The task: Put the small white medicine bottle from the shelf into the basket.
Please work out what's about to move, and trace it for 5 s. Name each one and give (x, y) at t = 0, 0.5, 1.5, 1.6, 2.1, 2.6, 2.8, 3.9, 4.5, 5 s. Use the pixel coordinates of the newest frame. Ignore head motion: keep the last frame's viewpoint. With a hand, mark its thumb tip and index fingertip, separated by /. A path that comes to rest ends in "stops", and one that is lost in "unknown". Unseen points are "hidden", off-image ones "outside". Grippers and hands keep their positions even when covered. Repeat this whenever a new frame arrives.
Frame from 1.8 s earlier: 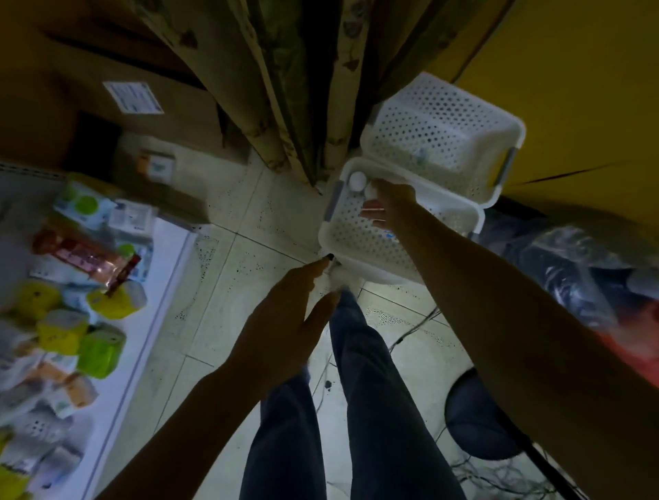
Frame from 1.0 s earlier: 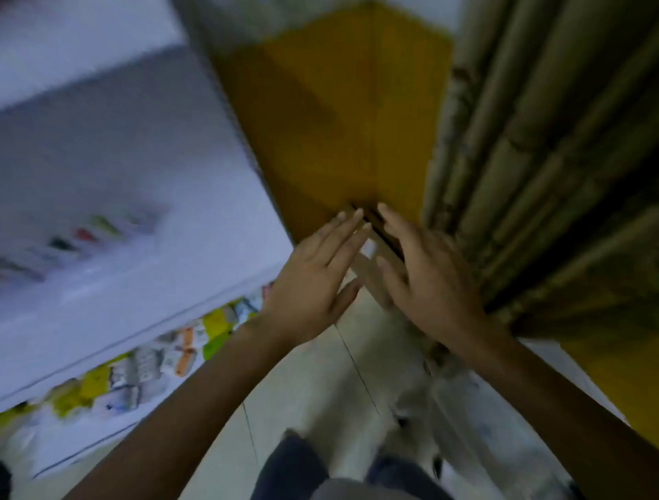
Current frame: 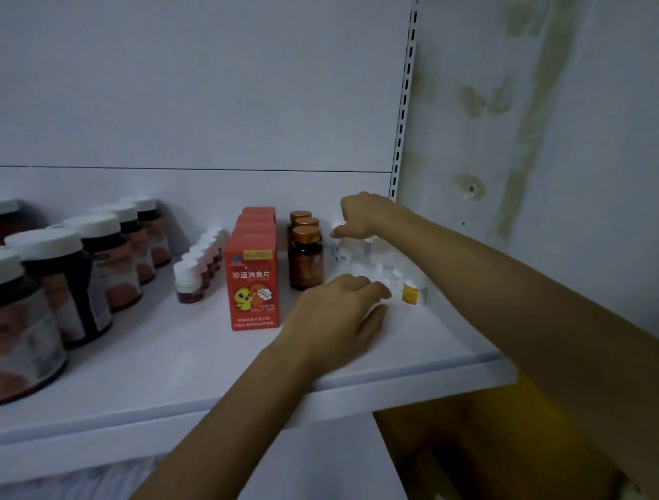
small white bottle with green label: (343, 245) (365, 234) (372, 314) (371, 316) (368, 315) (587, 447) outside outside outside hidden
left hand: (383, 304)/(390, 291) (377, 273)/(361, 286) (379, 322)/(375, 289) (374, 326)/(372, 295) (373, 321)/(372, 300) (599, 469)/(618, 407) outside outside outside outside
right hand: (330, 230)/(348, 214) (373, 224)/(384, 214) (385, 329)/(380, 297) (380, 336)/(379, 302) (376, 312)/(372, 300) (626, 434)/(594, 434) outside outside outside outside

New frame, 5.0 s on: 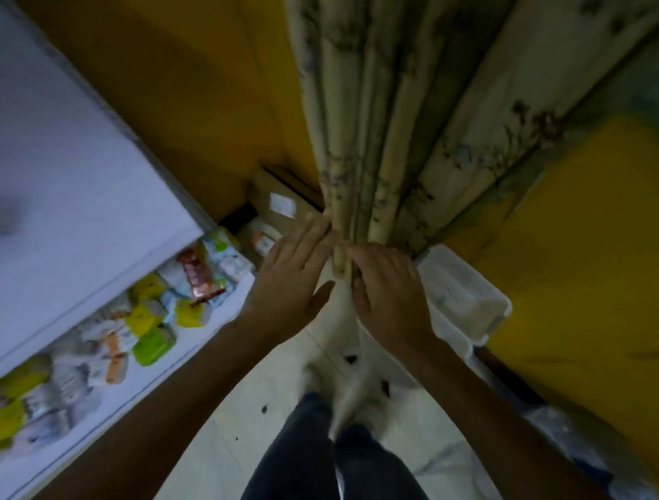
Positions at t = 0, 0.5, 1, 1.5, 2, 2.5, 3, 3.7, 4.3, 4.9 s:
right hand: (355, 277)/(349, 241) outside unknown

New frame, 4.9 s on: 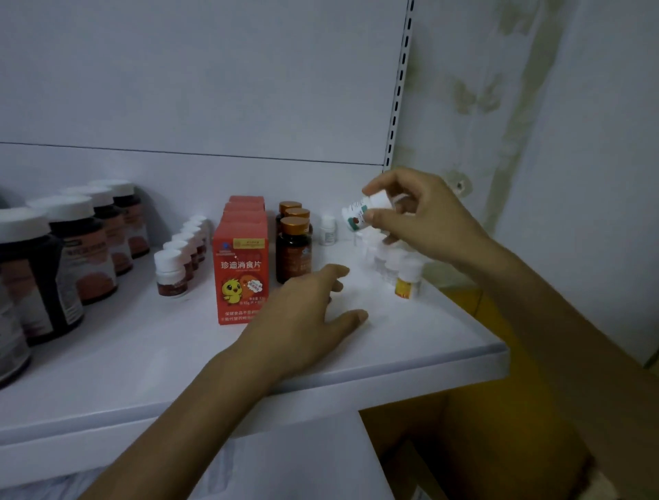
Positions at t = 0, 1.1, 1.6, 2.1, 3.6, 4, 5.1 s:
small white bottle with green label: (367, 210) (353, 232) stops
small white bottle with green label: (328, 229) (335, 216) (345, 187) (430, 229) (454, 230) (358, 180) (345, 221)
left hand: (369, 308)/(356, 257) (327, 258)/(314, 227) (351, 240)/(336, 206) (396, 252)/(381, 218) (403, 234)/(377, 258) (387, 251)/(374, 229) (363, 250)/(354, 254)
right hand: (367, 212)/(363, 192) (323, 209)/(338, 203) (339, 177)/(340, 168) (428, 230)/(429, 205) (439, 235)/(424, 220) (339, 177)/(342, 169) (320, 220)/(326, 199)

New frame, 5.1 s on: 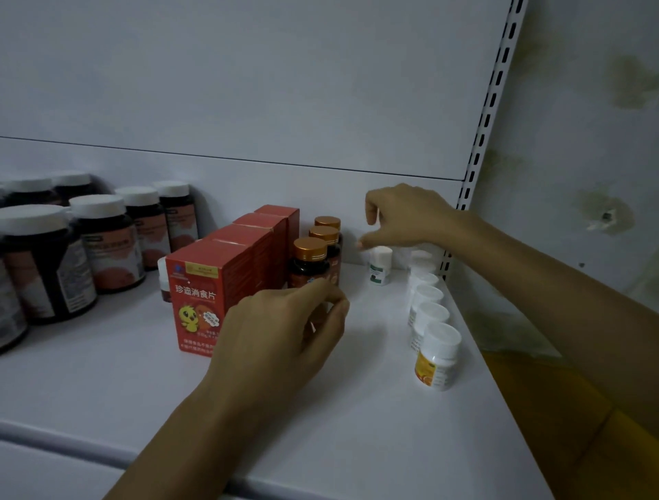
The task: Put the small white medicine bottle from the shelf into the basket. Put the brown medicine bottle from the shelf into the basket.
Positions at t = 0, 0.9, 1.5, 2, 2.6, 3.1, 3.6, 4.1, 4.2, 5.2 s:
brown bottle with orange cap: (309, 262) (346, 278) (371, 307) (359, 365) hidden hidden hidden hidden hidden hidden
left hand: (348, 304)/(350, 304) (371, 310)/(337, 222) (394, 344)/(362, 267) (365, 338)/(378, 327) unknown
right hand: (352, 245)/(369, 220) (378, 275)/(362, 233) (365, 309)/(345, 271) unknown

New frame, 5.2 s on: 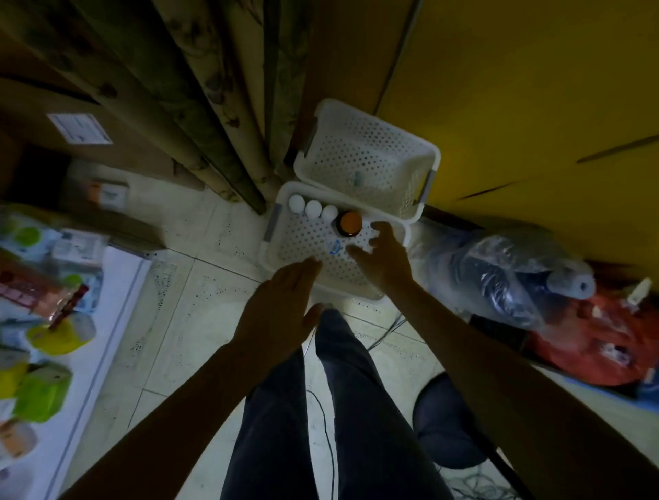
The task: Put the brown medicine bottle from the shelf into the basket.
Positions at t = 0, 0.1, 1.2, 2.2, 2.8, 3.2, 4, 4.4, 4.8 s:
left hand: (320, 310)/(314, 264) (312, 312)/(301, 253) unknown
right hand: (347, 243)/(371, 225) (340, 268)/(364, 221) unknown

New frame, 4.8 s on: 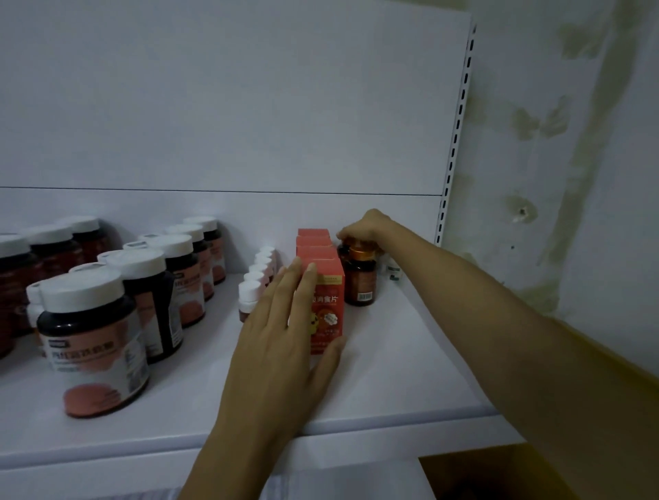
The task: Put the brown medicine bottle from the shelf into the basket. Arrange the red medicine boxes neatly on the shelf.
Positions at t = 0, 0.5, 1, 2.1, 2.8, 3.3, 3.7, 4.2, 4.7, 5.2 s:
brown bottle with orange cap: (348, 247) (413, 300) (397, 368) (372, 303) (364, 268) stops
red medicine box with yellow chick: (324, 305) (324, 305) (324, 305) (324, 305) (324, 305) (332, 313) (345, 306) (327, 310) (308, 319) (313, 305)
left hand: (342, 337)/(311, 264) (365, 342)/(338, 275) (403, 409)/(371, 335) (345, 345)/(325, 310) (333, 346)/(310, 308) (339, 361)/(331, 306) (318, 310)/(331, 309) (350, 368)/(312, 314) (345, 359)/(291, 296) (333, 354)/(294, 286)
right hand: (339, 234)/(360, 236) (449, 287)/(426, 271) (408, 324)/(394, 311) (350, 296)/(376, 272) (347, 269)/(379, 244) (301, 337)/(327, 290) (345, 305)/(337, 286) (338, 326)/(332, 289) (318, 351)/(308, 310) (343, 314)/(317, 300)

